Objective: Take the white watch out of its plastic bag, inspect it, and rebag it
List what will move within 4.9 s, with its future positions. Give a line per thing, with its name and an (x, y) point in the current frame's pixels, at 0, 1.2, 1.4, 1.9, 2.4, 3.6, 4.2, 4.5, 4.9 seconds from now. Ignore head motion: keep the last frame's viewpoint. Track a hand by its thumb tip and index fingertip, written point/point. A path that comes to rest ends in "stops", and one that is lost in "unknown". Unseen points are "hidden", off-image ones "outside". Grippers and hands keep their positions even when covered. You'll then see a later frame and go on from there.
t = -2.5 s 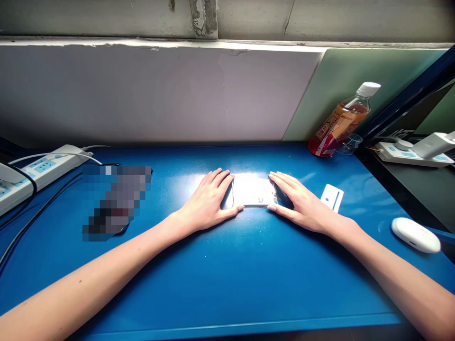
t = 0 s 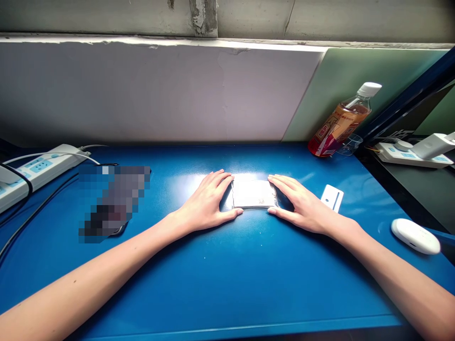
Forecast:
left hand: (241, 213)/(238, 179) (238, 207)/(244, 185) (238, 206)/(244, 186) (239, 206)/(246, 187) (235, 205)/(241, 185) (241, 207)/(240, 180) (241, 207)/(236, 178) (239, 205)/(238, 182) (240, 203)/(237, 181)
right hand: (269, 211)/(265, 180) (267, 191)/(259, 184) (269, 192)/(260, 184) (271, 193)/(261, 186) (272, 186)/(266, 183) (263, 199)/(260, 197) (264, 196)/(261, 195) (265, 195)/(260, 192) (271, 191)/(265, 186)

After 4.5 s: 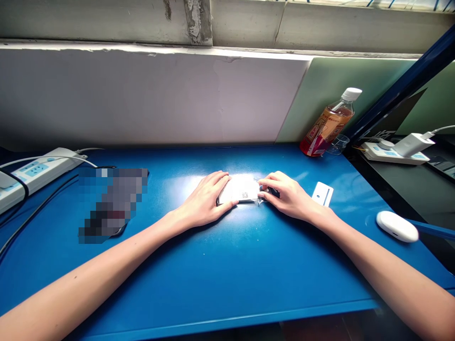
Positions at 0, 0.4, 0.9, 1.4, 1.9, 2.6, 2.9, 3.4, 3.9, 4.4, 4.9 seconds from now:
white wristwatch: hidden (260, 189) (260, 188) (262, 189) (264, 187) (272, 174) (267, 169) (263, 180) (276, 181) (246, 176) (244, 174)
clear plastic bag with white label: (241, 189) (241, 189) (241, 191) (241, 190) (241, 191) (241, 189) (243, 192) (246, 193) (224, 182) stops
left hand: (236, 204)/(235, 181) (237, 202)/(233, 181) (237, 204)/(234, 179) (238, 206)/(233, 179) (238, 206)/(233, 180) (238, 204)/(233, 182) (238, 205)/(234, 180) (238, 195)/(239, 168) (249, 201)/(259, 203) (260, 186)/(265, 203) (256, 186)/(266, 198)
right hand: (260, 193)/(256, 191) (266, 190)/(260, 185) (264, 197)/(259, 178) (261, 196)/(257, 183) (264, 197)/(258, 182) (276, 180)/(270, 170) (279, 173)/(275, 162) (272, 185)/(266, 174) (278, 187)/(273, 180) (239, 140)/(224, 159) (246, 148)/(225, 154)

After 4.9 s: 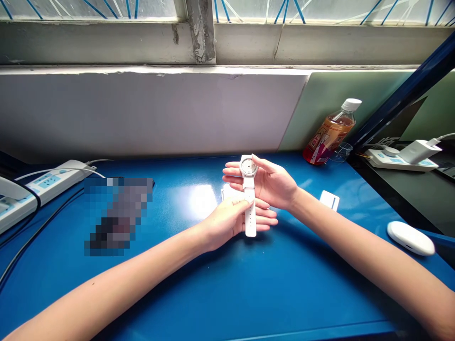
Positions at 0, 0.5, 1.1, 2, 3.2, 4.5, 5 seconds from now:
right hand: (250, 158)/(230, 165) (248, 160)/(226, 171) (250, 161)/(227, 172) (252, 157)/(227, 170) (253, 155)/(228, 169) (260, 160)/(231, 164) (252, 155)/(246, 158)

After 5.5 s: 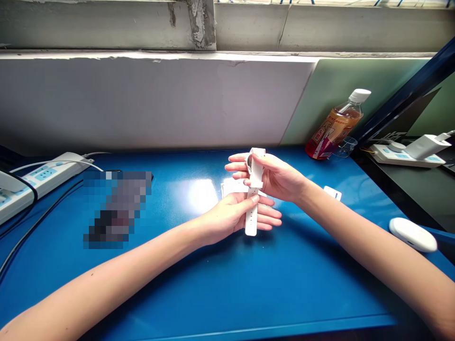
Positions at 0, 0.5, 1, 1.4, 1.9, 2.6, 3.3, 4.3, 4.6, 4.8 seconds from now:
white wristwatch: (255, 182) (254, 180) (255, 181) (257, 175) (263, 177) (268, 198) (258, 184) stops
left hand: (265, 196)/(276, 204) (264, 195)/(278, 203) (264, 197)/(279, 206) (260, 193)/(275, 206) (272, 201)/(273, 201) (279, 210)/(278, 218) (264, 195)/(268, 198) (263, 196)/(275, 203) (261, 191)/(276, 200) (262, 190)/(275, 199)
right hand: (248, 154)/(232, 159) (252, 150)/(230, 156) (253, 151)/(230, 159) (256, 146)/(236, 150) (268, 149)/(248, 150) (280, 151)/(246, 170) (266, 134)/(236, 161) (268, 130)/(233, 162) (276, 122)/(236, 157) (280, 118)/(237, 154)

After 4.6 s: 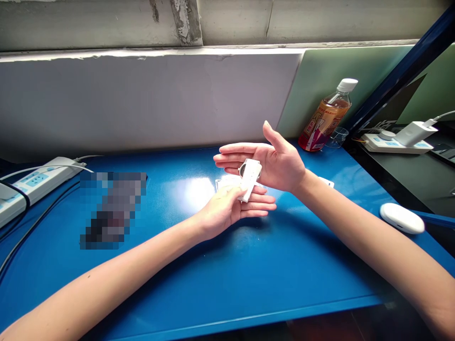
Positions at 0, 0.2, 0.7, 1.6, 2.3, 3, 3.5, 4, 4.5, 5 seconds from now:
white wristwatch: (250, 178) (249, 178) (245, 174) (267, 174) (267, 182) (265, 183) (263, 186) (261, 187) (260, 188) (255, 188)
clear plastic bag with white label: (227, 184) (227, 184) (227, 184) (243, 190) stops
left hand: (253, 184)/(268, 192) (254, 183)/(267, 191) (248, 180)/(259, 194) (246, 193)/(246, 176) (244, 200)/(244, 181) (245, 201)/(245, 183) stops
right hand: (263, 115)/(225, 151) (266, 111)/(226, 149) (263, 142)/(247, 148) (275, 170)/(273, 165) (275, 174)/(274, 176) (274, 177)/(272, 179) (271, 180)/(269, 180) (272, 189)/(264, 189) (270, 192)/(264, 189) (265, 194)/(255, 192)

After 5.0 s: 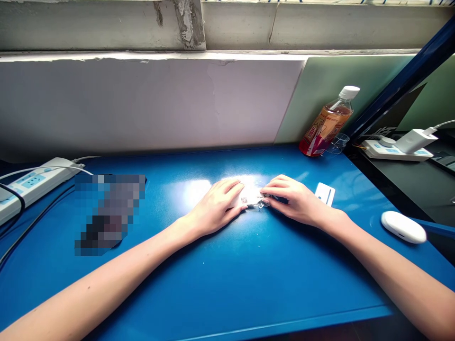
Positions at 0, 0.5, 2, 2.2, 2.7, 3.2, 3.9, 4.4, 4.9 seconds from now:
left hand: (245, 207)/(249, 188) (245, 206)/(247, 187) (248, 216)/(245, 186) (248, 214)/(247, 187) stops
right hand: (266, 200)/(256, 197) (271, 195)/(260, 189) (264, 199)/(257, 193) (262, 205)/(252, 192) (260, 206)/(249, 194) (260, 204)/(252, 196) (260, 205)/(248, 196) (255, 211)/(249, 196) (257, 216)/(249, 198)

